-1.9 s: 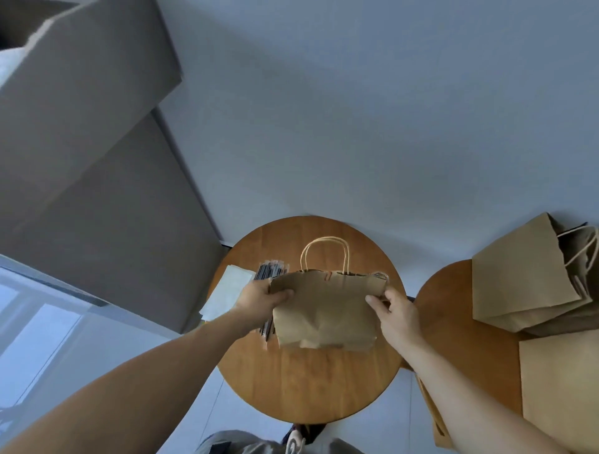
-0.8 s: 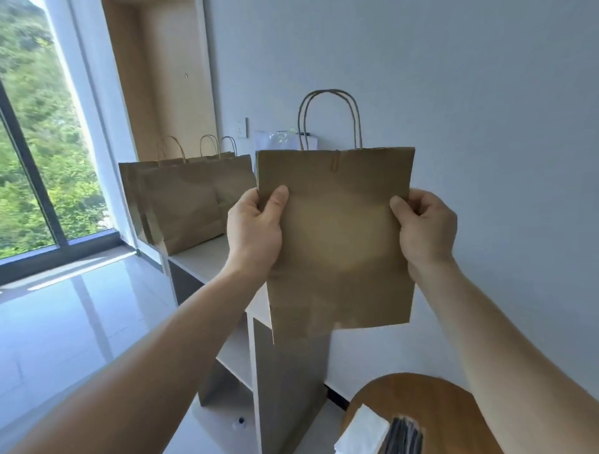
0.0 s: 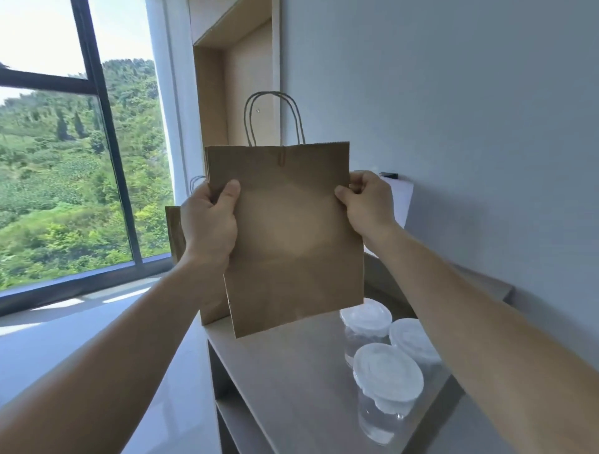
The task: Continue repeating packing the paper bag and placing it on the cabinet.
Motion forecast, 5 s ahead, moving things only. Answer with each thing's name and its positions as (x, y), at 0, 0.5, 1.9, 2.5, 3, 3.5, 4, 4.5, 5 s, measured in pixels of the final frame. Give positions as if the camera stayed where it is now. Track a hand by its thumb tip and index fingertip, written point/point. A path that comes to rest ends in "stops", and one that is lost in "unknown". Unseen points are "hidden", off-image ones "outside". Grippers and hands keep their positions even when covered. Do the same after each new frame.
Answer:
small brown paper bag with orange clip: (288, 236) (292, 268) (313, 259) stops
left hand: (233, 179)/(239, 185) (267, 235)/(260, 250) (294, 241)/(284, 248) (319, 246)/(302, 208) (523, 340)/(497, 278) outside unknown
right hand: (337, 187)/(339, 178) (325, 231)/(325, 230) (333, 216)/(341, 207) (350, 245)/(369, 226) outside outside unknown

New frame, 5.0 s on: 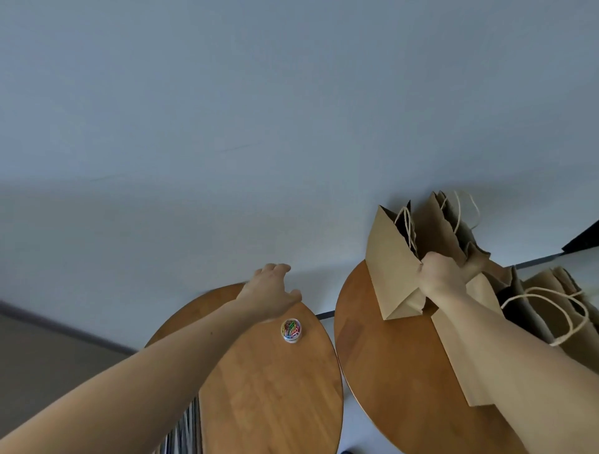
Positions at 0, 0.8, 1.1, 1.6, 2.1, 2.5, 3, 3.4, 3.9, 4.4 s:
small brown paper bag: (396, 263) (214, 355) (165, 434) outside (201, 428) (206, 435) (186, 447) stops
left hand: (297, 289)/(287, 263) (201, 338)/(192, 302) (168, 397)/(166, 357) (195, 441)/(185, 404) (179, 427)/(177, 436) (185, 430)/(184, 426) (185, 431)/(188, 375) (133, 368)/(121, 325) outside outside
right hand: (425, 266)/(424, 273) (273, 327)/(275, 338) (229, 400)/(227, 416) (202, 443)/(239, 418) (257, 406)/(265, 401) (258, 411)/(267, 404) (250, 397)/(254, 356) (190, 342)/(198, 310) outside outside

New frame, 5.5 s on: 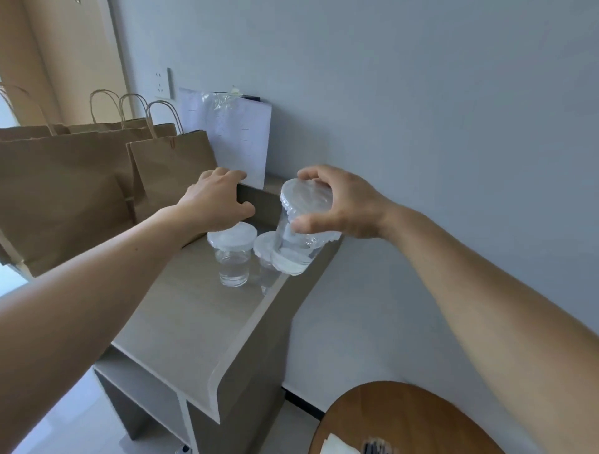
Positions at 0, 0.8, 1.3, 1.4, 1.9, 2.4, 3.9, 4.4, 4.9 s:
clear lidded plastic cup: (301, 226) (596, 421) outside outside outside outside outside stops
left hand: (248, 206)/(242, 171) (489, 410)/(479, 360) outside outside outside outside outside (449, 438)/(423, 404) (352, 431)/(342, 425)
right hand: (290, 224)/(299, 174) outside/(570, 357) outside/(564, 421) outside/(564, 431) outside outside outside (476, 443)/(471, 422) outside

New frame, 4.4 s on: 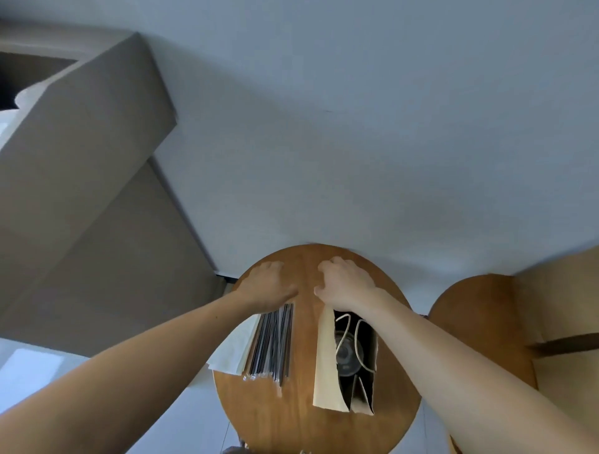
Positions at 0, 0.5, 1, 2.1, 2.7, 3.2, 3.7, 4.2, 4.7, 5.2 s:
white paper napkin: (234, 348) (234, 348) (234, 348) (242, 332) (239, 333) (255, 297) (267, 262) (349, 258) (408, 236) (359, 286)
wrapped black straw: hidden hidden hidden (279, 334) (281, 339) (264, 302) (272, 269) (353, 264) (408, 239) (364, 288)
left hand: (293, 287)/(280, 264) (224, 304)/(221, 301) (223, 320)/(220, 315) (242, 325)/(242, 326) (237, 324)/(237, 325) (251, 296)/(255, 301) (276, 261)/(275, 258) (356, 257)/(357, 252) (334, 312)/(333, 284) (333, 335)/(326, 346)
right hand: (316, 283)/(320, 266) (256, 316)/(258, 324) (243, 339)/(249, 347) (272, 327)/(276, 331) (280, 343)/(280, 348) (260, 306)/(261, 305) (267, 276)/(279, 273) (345, 265)/(349, 265) (400, 243)/(411, 257) (362, 296)/(365, 299)

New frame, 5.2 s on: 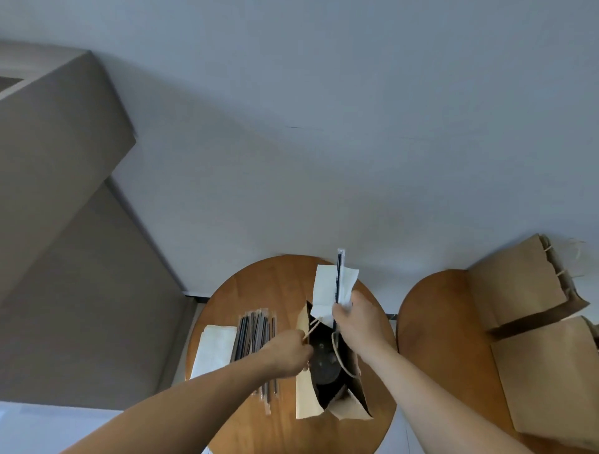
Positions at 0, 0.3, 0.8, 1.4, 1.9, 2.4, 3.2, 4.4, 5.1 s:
small brown paper bag: (329, 370) (330, 388) (333, 377) (339, 371) (327, 371) (327, 369) (343, 376) (350, 372) (351, 371)
white paper napkin: (333, 293) (326, 336) (327, 368) (322, 371) (330, 364) hidden hidden hidden hidden
wrapped black straw: (338, 295) (329, 341) (324, 364) (327, 374) hidden hidden hidden hidden hidden
left hand: (312, 344)/(306, 357) (297, 350)/(305, 356) (293, 363)/(307, 363) (283, 367)/(295, 367) (313, 358)/(309, 352) (343, 401)/(344, 371) (332, 355)/(327, 363) (334, 341)/(328, 350) (333, 341)/(332, 349)
right hand: (337, 303)/(340, 306) (332, 345)/(338, 348) (318, 365)/(314, 365) (332, 359)/(331, 357) (332, 311)/(339, 307) (344, 333)/(333, 351) (367, 352)/(378, 360) (369, 311)/(363, 307) (362, 309)/(362, 309)

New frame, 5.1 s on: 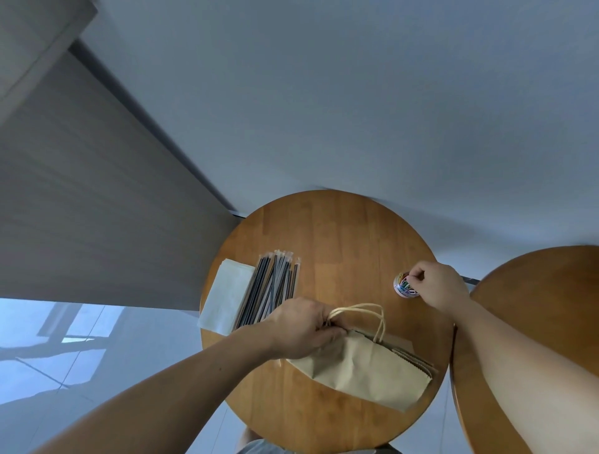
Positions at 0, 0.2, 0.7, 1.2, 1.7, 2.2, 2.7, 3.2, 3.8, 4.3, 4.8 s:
small brown paper bag: (363, 366) (362, 369) (357, 370) (339, 376) (344, 379) (345, 382) (343, 388) (341, 384) (354, 369) (334, 369) outside
red paper clip: hidden (414, 278) (413, 284) (363, 371) (354, 333) (354, 344) (353, 356) (352, 369) (354, 337) (334, 310) outside
left hand: (343, 328)/(339, 338) (343, 330)/(352, 347) (342, 328)/(342, 331) (339, 333)/(339, 328) (343, 338)/(339, 334) (346, 335)/(327, 342) (348, 336)/(331, 340) (328, 360)/(331, 324) (304, 359)/(299, 361) (275, 336)/(274, 338) outside
right hand: (412, 278)/(412, 278) (416, 279)/(418, 279) (418, 287)/(413, 280) (372, 379)/(367, 383) (371, 333)/(364, 326) (378, 327)/(369, 332) (365, 333)/(348, 318) (375, 366)/(372, 360) (405, 369)/(415, 372) (405, 341)/(411, 350) (81, 221)/(123, 205)

